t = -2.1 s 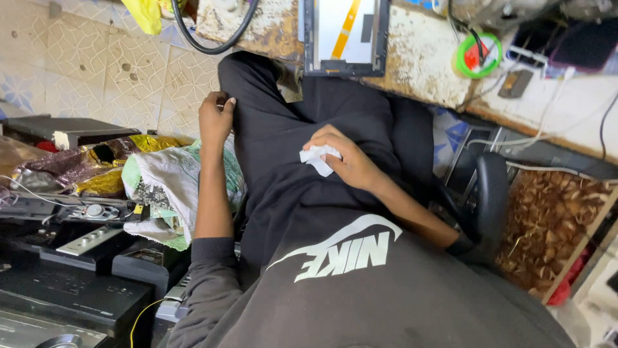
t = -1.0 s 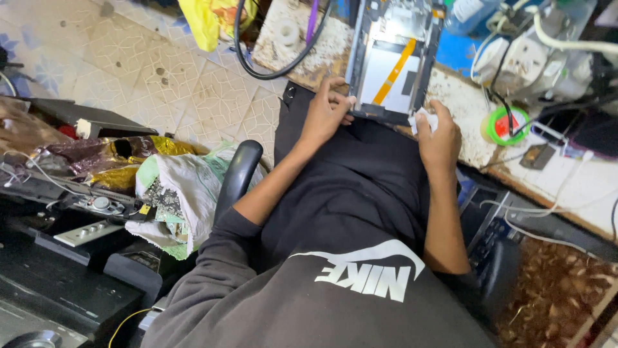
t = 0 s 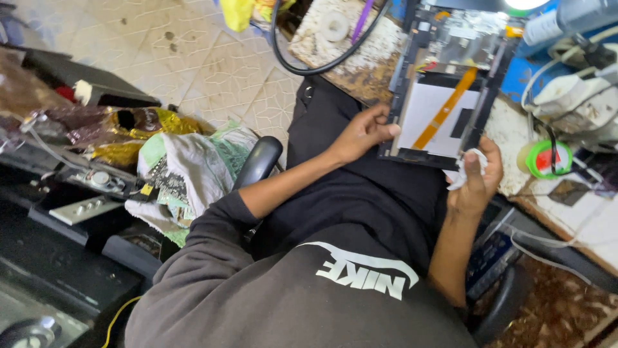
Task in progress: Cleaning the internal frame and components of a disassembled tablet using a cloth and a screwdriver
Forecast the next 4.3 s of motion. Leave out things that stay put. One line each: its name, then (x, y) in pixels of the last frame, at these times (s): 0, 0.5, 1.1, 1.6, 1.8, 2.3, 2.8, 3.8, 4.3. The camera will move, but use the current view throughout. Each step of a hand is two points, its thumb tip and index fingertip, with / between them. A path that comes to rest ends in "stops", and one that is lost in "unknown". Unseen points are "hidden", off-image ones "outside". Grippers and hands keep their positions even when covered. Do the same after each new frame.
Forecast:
opened tablet with orange ribbon cable: (448, 82) (384, 118) (389, 126) (398, 144) (401, 148) (401, 160) (401, 162) (396, 163) (394, 146)
white cloth: (464, 169) (420, 182) (457, 137) (400, 135) (410, 132) (430, 128) (437, 117) (403, 137) (410, 153)
left hand: (397, 136)/(388, 125) (371, 91)/(370, 98) (377, 121)/(381, 114) (398, 125)/(386, 134) (403, 131)/(393, 138) (405, 144)/(404, 146) (402, 150)/(405, 144) (384, 133)/(391, 151) (384, 108)/(398, 129)
right hand: (472, 154)/(482, 143) (418, 169)/(422, 156) (466, 152)/(465, 122) (401, 141)/(397, 143) (413, 145)/(412, 143) (437, 141)/(434, 135) (429, 136)/(425, 128) (408, 148)/(405, 146) (414, 170)/(411, 155)

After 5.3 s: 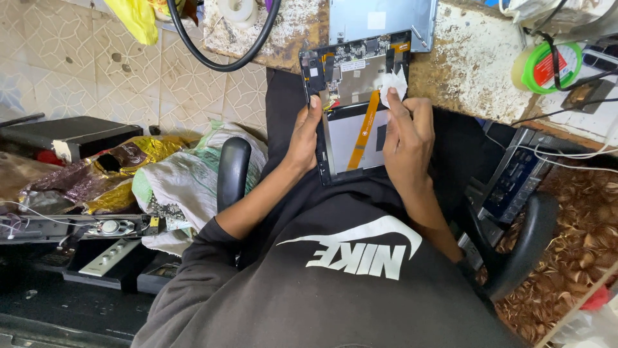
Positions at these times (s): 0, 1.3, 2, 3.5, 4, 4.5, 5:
opened tablet with orange ribbon cable: (356, 109) (365, 121) stops
white cloth: (393, 87) (413, 71) (450, 96) (463, 115) (425, 88) (423, 96) (441, 83)
left hand: (314, 92)/(338, 108) (324, 106)/(340, 117) (329, 104)/(346, 118) (331, 97)/(349, 108) (332, 100)/(350, 111) (329, 101)/(347, 113) (331, 107)/(348, 118)
right hand: (392, 110)/(388, 88) (425, 87)/(410, 73) (469, 94)/(467, 89) (503, 94)/(478, 107) (433, 94)/(431, 65) (419, 98)/(412, 87) (448, 86)/(437, 78)

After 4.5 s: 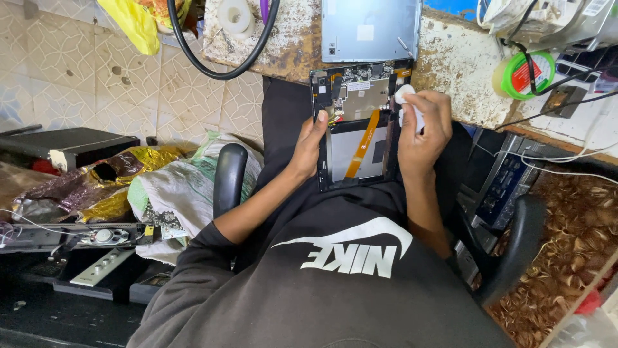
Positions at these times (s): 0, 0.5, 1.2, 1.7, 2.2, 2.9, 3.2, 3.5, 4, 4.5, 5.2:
white cloth: (408, 102) (424, 88) (403, 89) (411, 94) (414, 100) (410, 124) (367, 109) (372, 109) (368, 112) (371, 109) (456, 94)
left hand: (322, 107)/(338, 119) (323, 114)/(340, 124) (326, 118)/(339, 128) (326, 118)/(342, 130) (325, 116)/(343, 125) (324, 109)/(343, 120) (325, 114)/(344, 124) (325, 111)/(345, 125) (324, 110)/(343, 121) (322, 112)/(341, 123) (317, 105)/(347, 109)
right hand: (405, 103)/(398, 93) (430, 91)/(421, 84) (407, 89)/(401, 80) (413, 94)/(407, 84) (409, 98)/(407, 86) (396, 116)/(393, 110) (371, 113)/(368, 108) (373, 116)/(370, 113) (363, 119)/(360, 115) (368, 117)/(366, 112) (459, 87)/(457, 70)

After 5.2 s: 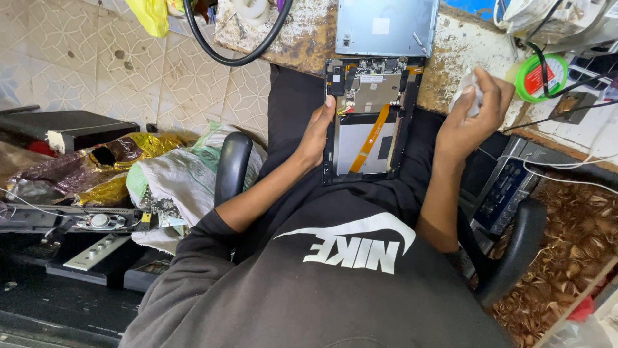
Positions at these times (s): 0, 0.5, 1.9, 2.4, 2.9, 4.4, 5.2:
opened tablet with orange ribbon cable: (370, 120) (356, 113) (280, 56) (297, 71) (284, 64) (360, 129) (344, 124)
white cloth: (468, 94) (495, 59) stops
silver-blue tablet back cover: (386, 17) (386, 17) (418, 18) (383, 5) stops
green screwdriver: hidden hidden hidden hidden hidden (461, 96) outside
left hand: (329, 97)/(358, 103) (312, 94)/(339, 99) (209, 53)/(253, 46) (241, 62)/(270, 44) (226, 63)/(256, 48) (323, 93)/(323, 110) (315, 99)/(311, 118)
right hand: (475, 85)/(473, 69) (468, 86)/(467, 73) (413, 75)/(408, 75) (382, 0)/outside outside (490, 109)/(478, 95) outside

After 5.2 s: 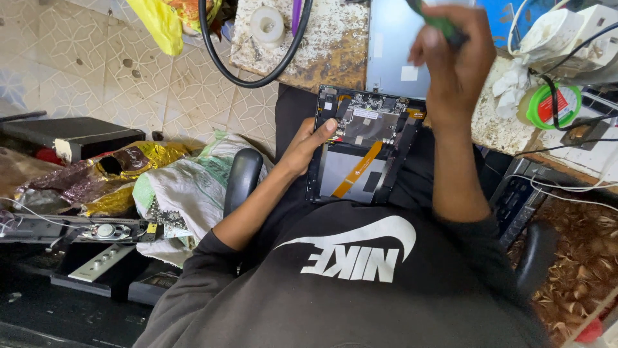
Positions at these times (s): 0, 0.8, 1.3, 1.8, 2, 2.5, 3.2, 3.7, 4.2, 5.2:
green screwdriver: (435, 21) (426, 74) (421, 103) (421, 115) (430, 117) (441, 130) (442, 163) (366, 166) (345, 184) (339, 185)
left hand: (334, 123)/(328, 140) (323, 120)/(322, 138) (324, 131)/(340, 133) (323, 125)/(351, 129) (316, 119)/(337, 126) (314, 105)/(350, 104) (309, 101)/(353, 106) (309, 104)/(354, 106) (304, 99)/(347, 102) (318, 102)/(325, 113)

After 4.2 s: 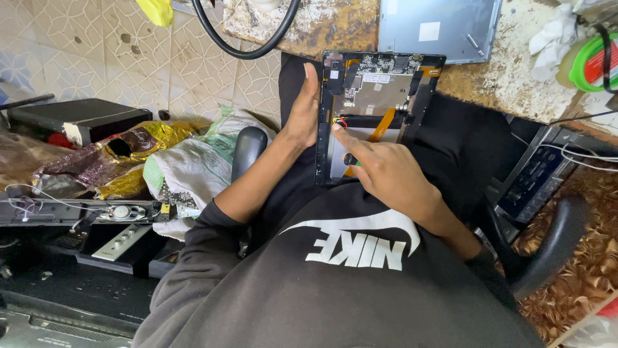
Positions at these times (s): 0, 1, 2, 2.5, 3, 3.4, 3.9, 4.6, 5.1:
green screwdriver: (355, 161) (348, 163) (412, 140) (413, 99) (411, 97) (406, 97) (404, 102) (438, 86) (396, 95)
left hand: (307, 68)/(356, 69) (323, 71)/(332, 83) (346, 102)/(345, 96) (348, 104)/(348, 97) (347, 102)/(347, 99) (348, 106)/(350, 98) (348, 102)/(348, 97) (346, 97)/(348, 98) (343, 78)/(349, 92)
right hand: (352, 160)/(334, 129) (344, 164)/(327, 131) (433, 115)/(399, 125) (446, 100)/(425, 91) (441, 99)/(423, 88) (438, 99)/(419, 90) (427, 113)/(409, 97) (456, 102)/(451, 78) (383, 84)/(381, 67)

